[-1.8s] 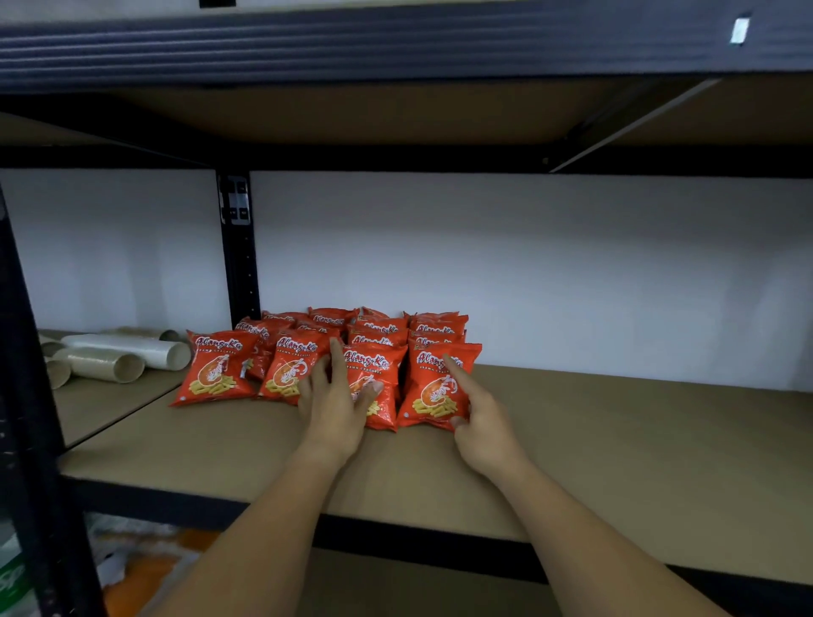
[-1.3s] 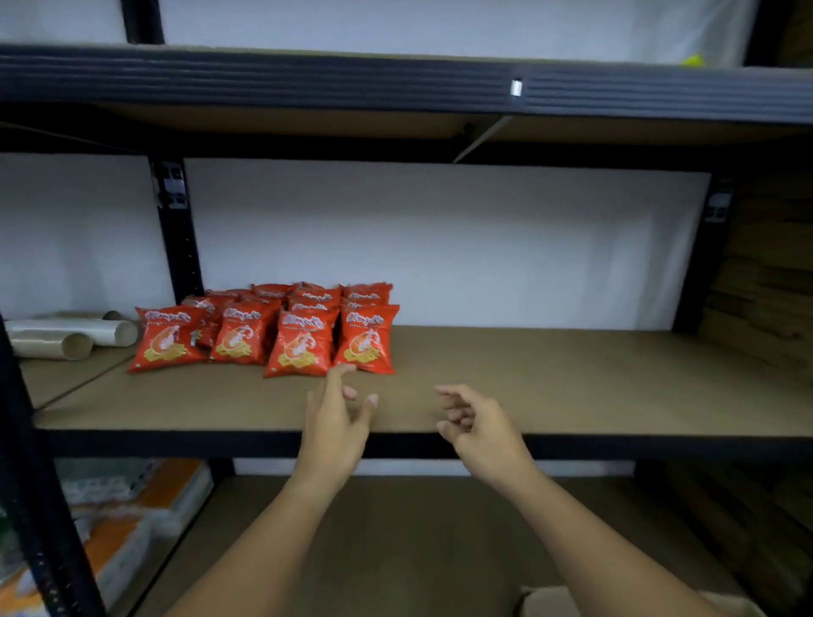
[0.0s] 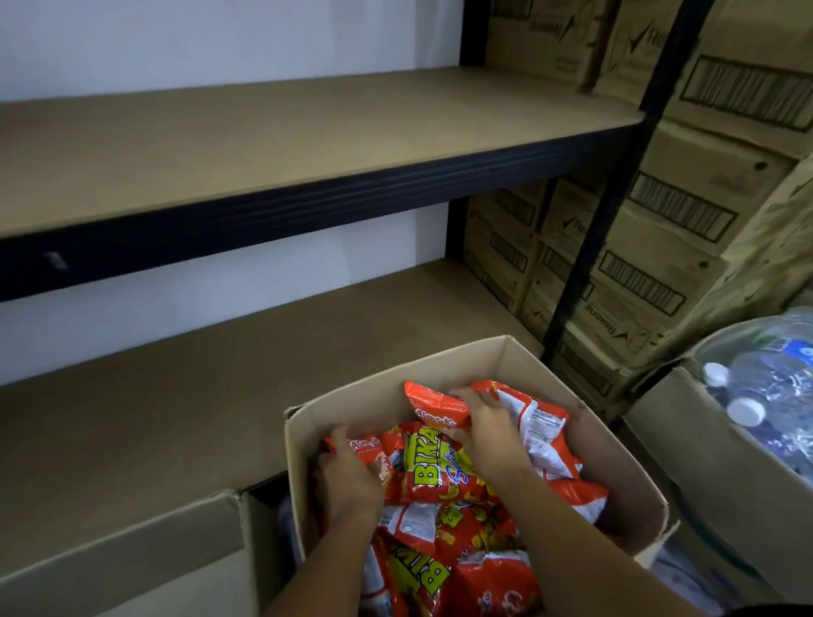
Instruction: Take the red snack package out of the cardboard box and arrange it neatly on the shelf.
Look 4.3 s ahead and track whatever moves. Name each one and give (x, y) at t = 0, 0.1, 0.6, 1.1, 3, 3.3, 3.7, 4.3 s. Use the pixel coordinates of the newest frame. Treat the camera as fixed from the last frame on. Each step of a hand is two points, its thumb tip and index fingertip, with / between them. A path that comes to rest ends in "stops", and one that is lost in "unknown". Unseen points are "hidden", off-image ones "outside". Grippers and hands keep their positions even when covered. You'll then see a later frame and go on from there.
red prawn cracker packet: (366, 461) (368, 460) (364, 432) (198, 319) (36, 68) (21, 62) stops
red prawn cracker packet: (438, 407) (435, 410) (430, 400) (306, 295) (100, 38) stops
left hand: (377, 462)/(346, 429) (373, 465)/(351, 432) (363, 452)/(336, 396) (132, 377)/outside outside (31, 110)/outside (148, 150)/(148, 97) (403, 462)/(402, 432)
right hand: (450, 429)/(452, 394) (452, 428)/(448, 401) (447, 408)/(455, 358) (296, 305)/(280, 247) (93, 45)/outside (153, 82)/(134, 27) (251, 146)/(259, 125) (547, 435)/(550, 415)

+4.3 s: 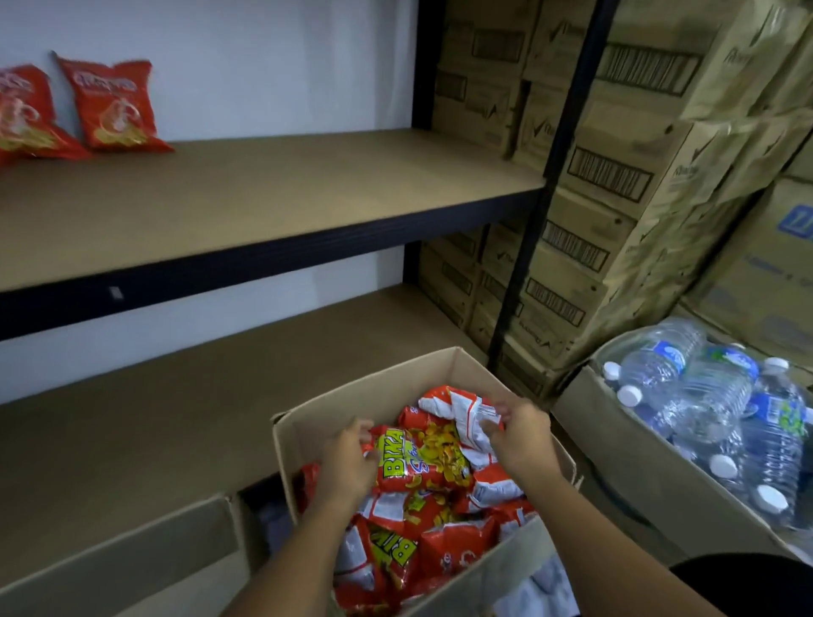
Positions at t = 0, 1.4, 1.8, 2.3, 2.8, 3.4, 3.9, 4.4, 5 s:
red prawn cracker packet: (371, 445) (402, 383) (305, 339) (34, 156) outside (28, 166) (66, 151) (68, 142) (57, 143)
red prawn cracker packet: (467, 417) (469, 391) (392, 356) (156, 228) (132, 153) (122, 132) (125, 131) (128, 134) (122, 136)
left hand: (376, 453)/(374, 429) (385, 388)/(390, 376) (275, 344)/(283, 348) outside outside outside (2, 161)/outside (6, 152)/outside (11, 165)/outside
right hand: (488, 419)/(490, 405) (462, 409)/(508, 354) (378, 400)/(415, 338) (115, 237)/(180, 186) (123, 167)/(122, 101) (117, 116)/(102, 72) (102, 101)/(72, 38) (130, 142)/(108, 84) (106, 143)/(123, 90)

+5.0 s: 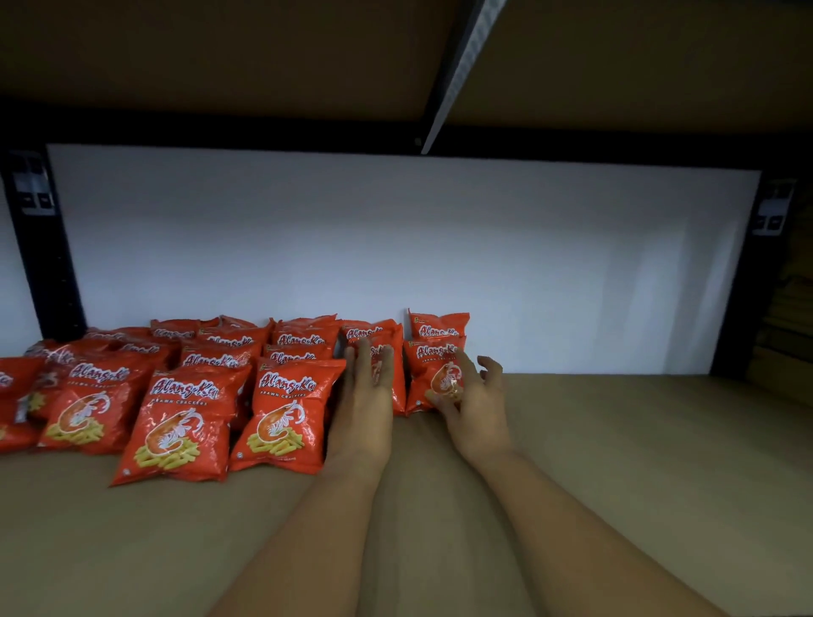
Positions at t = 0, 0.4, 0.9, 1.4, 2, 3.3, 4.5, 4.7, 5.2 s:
red prawn cracker packet: (385, 373) (372, 348) stops
red prawn cracker packet: (434, 375) (432, 356) stops
red prawn cracker packet: hidden hidden hidden outside outside (398, 562) (382, 385) (381, 383) (373, 370)
red prawn cracker packet: hidden hidden hidden outside outside (527, 508) (443, 383) (441, 383) (443, 376)
left hand: (365, 406)/(382, 338) (453, 507)/(475, 454) outside outside outside (416, 465)/(338, 398) (360, 417)/(358, 344) (359, 417)/(359, 342) (368, 455)/(374, 373)
right hand: (435, 395)/(458, 350) (544, 516)/(548, 472) outside outside outside (478, 542)/(553, 429) (439, 403)/(459, 344) (432, 395)/(456, 345) (447, 436)/(481, 368)

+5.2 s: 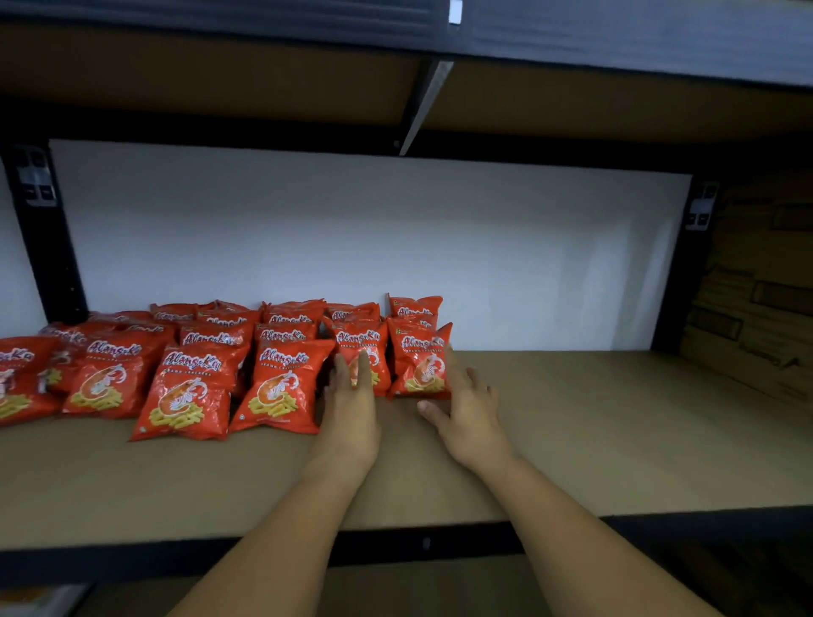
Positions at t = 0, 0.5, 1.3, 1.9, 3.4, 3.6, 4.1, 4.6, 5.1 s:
red prawn cracker packet: hidden hidden outside outside (356, 417) (352, 415) (354, 391) (365, 385) (369, 386)
red prawn cracker packet: hidden hidden outside outside (445, 403) (438, 403) (434, 383) stops
left hand: (354, 415)/(359, 347) (531, 548)/(538, 521) outside outside (390, 429)/(288, 338) (388, 431)/(281, 346) (386, 399)/(301, 339) (394, 389)/(336, 340) (399, 408)/(374, 342)
right hand: (420, 397)/(449, 341) (570, 574)/(573, 509) outside outside (437, 463)/(464, 382) (429, 459)/(438, 393) (437, 409)/(479, 346) (447, 371)/(420, 329) (453, 410)/(439, 347)

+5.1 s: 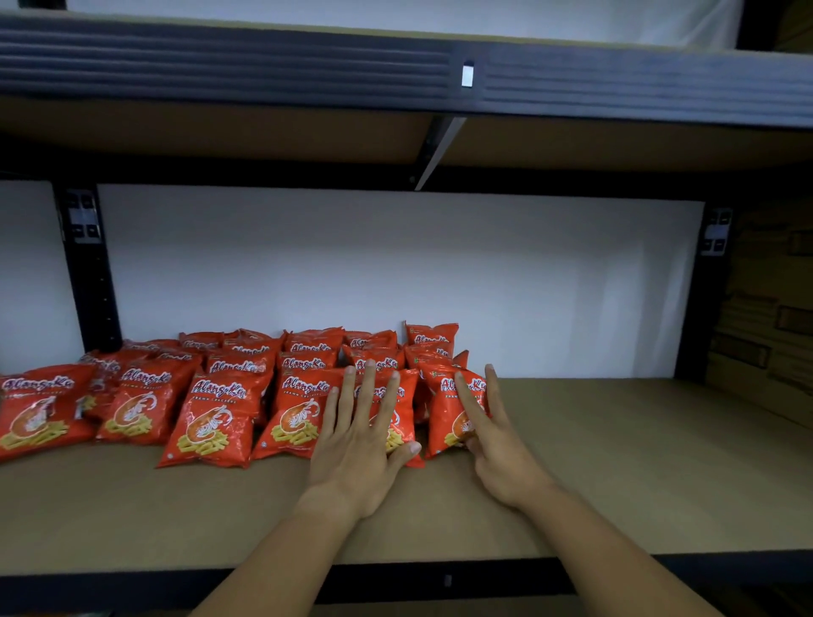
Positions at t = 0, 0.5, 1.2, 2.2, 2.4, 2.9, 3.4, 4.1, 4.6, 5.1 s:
red prawn cracker packet: (387, 413) (387, 411) (388, 413) (374, 392) stops
red prawn cracker packet: (453, 408) (443, 407) (442, 406) (449, 392) stops
left hand: (417, 436)/(393, 370) (413, 430)/(391, 369) (399, 426)/(387, 368) (459, 512)/(463, 479) outside/(586, 601) outside outside outside outside outside
right hand: (471, 439)/(456, 375) (427, 419)/(440, 371) (426, 419)/(434, 374) (525, 533)/(524, 509) outside outside outside outside outside outside

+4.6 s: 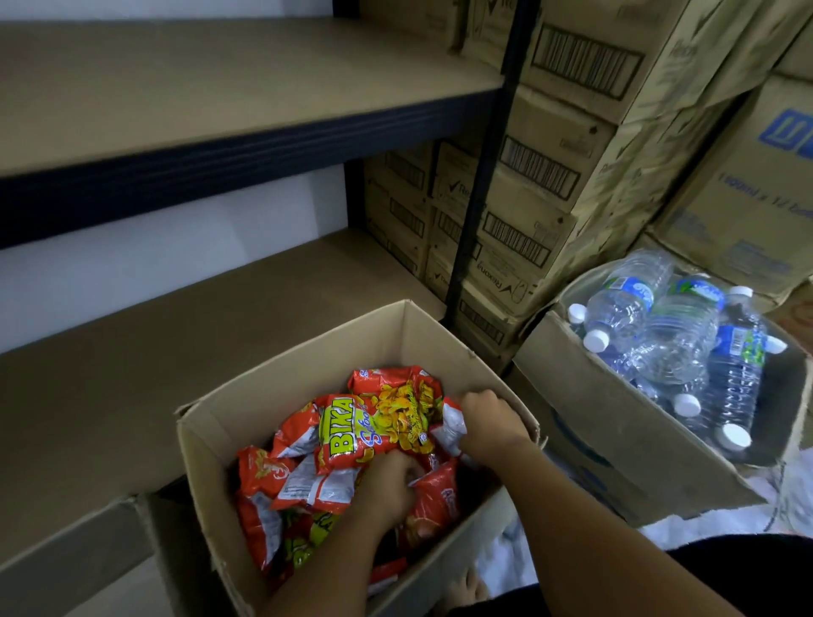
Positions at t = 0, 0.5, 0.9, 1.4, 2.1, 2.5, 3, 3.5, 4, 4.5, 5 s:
red prawn cracker packet: (429, 502) (325, 437) outside hidden outside outside outside hidden hidden hidden hidden
red prawn cracker packet: (450, 427) (410, 370) (175, 263) outside outside outside outside outside hidden hidden hidden
left hand: (407, 490)/(425, 481) (300, 429)/(289, 368) outside unknown
right hand: (456, 439)/(467, 429) (427, 404)/(414, 361) (116, 403)/(103, 282) unknown

